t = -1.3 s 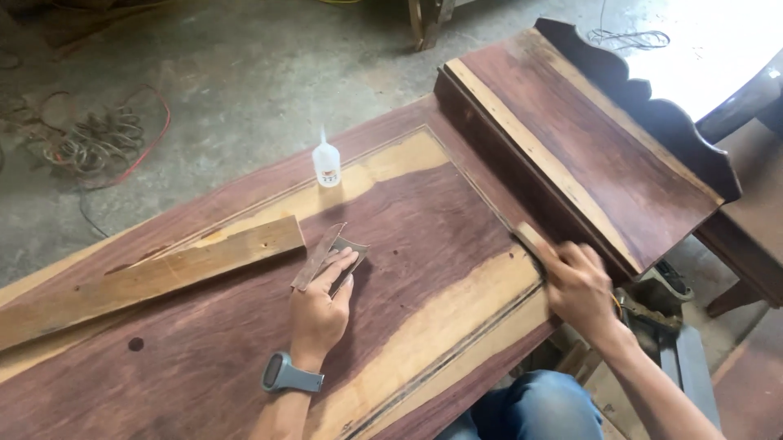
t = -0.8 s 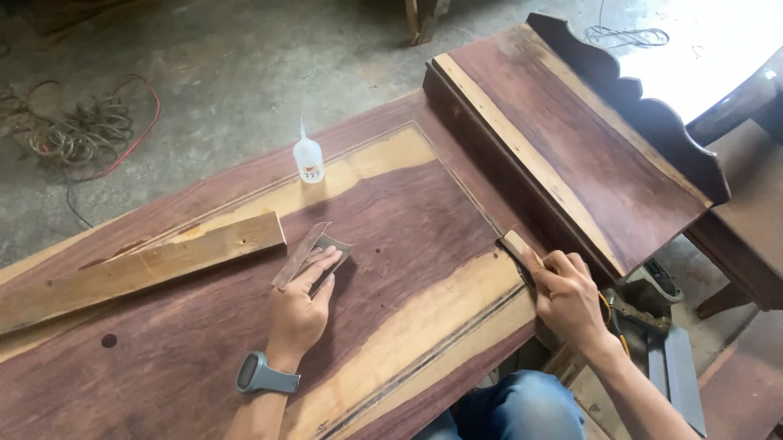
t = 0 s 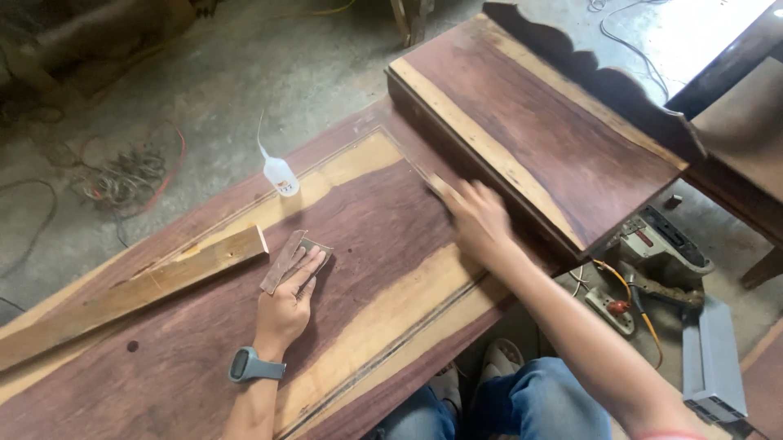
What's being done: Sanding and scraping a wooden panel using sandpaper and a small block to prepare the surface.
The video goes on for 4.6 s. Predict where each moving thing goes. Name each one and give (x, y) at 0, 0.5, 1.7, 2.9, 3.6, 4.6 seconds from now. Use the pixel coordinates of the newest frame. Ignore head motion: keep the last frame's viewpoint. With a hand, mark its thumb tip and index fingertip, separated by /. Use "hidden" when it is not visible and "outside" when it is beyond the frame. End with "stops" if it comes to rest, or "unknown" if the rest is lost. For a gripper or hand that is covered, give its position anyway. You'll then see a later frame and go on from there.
small wooden block with sandpaper: (439, 193) (475, 231) (450, 210) (487, 235) (470, 217) (391, 259)
flat rectangular metal scraper: (295, 263) (295, 260) (295, 259) (281, 253) (288, 261) (417, 296)
left hand: (312, 278)/(324, 255) (314, 278)/(324, 255) (310, 275)/(322, 254) (287, 270)/(295, 260) (306, 277)/(316, 268) (415, 286)/(395, 276)
right hand: (458, 232)/(444, 194) (504, 266)/(478, 227) (465, 241)/(452, 213) (495, 248)/(496, 224) (475, 238)/(471, 214) (431, 297)/(434, 285)

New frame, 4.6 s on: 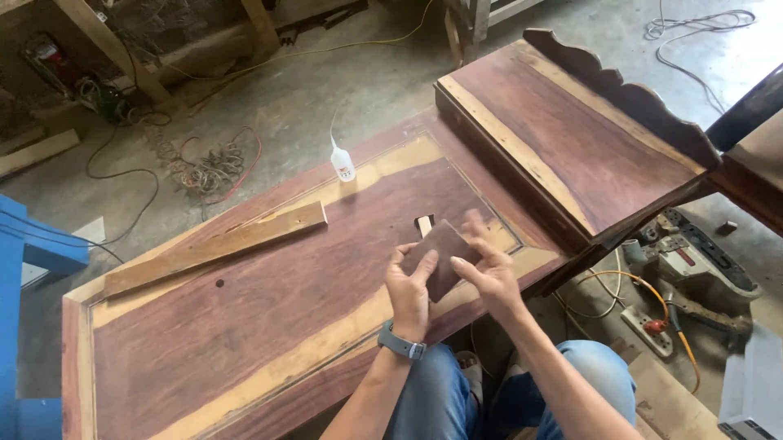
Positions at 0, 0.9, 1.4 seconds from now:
flat rectangular metal scraper: (440, 259) (499, 255) (530, 253)
left hand: (439, 252)/(424, 243) (373, 238)/(377, 235) (388, 241)/(392, 240)
right hand: (451, 257)/(455, 250) (503, 244)/(500, 237) (502, 251)/(492, 227)

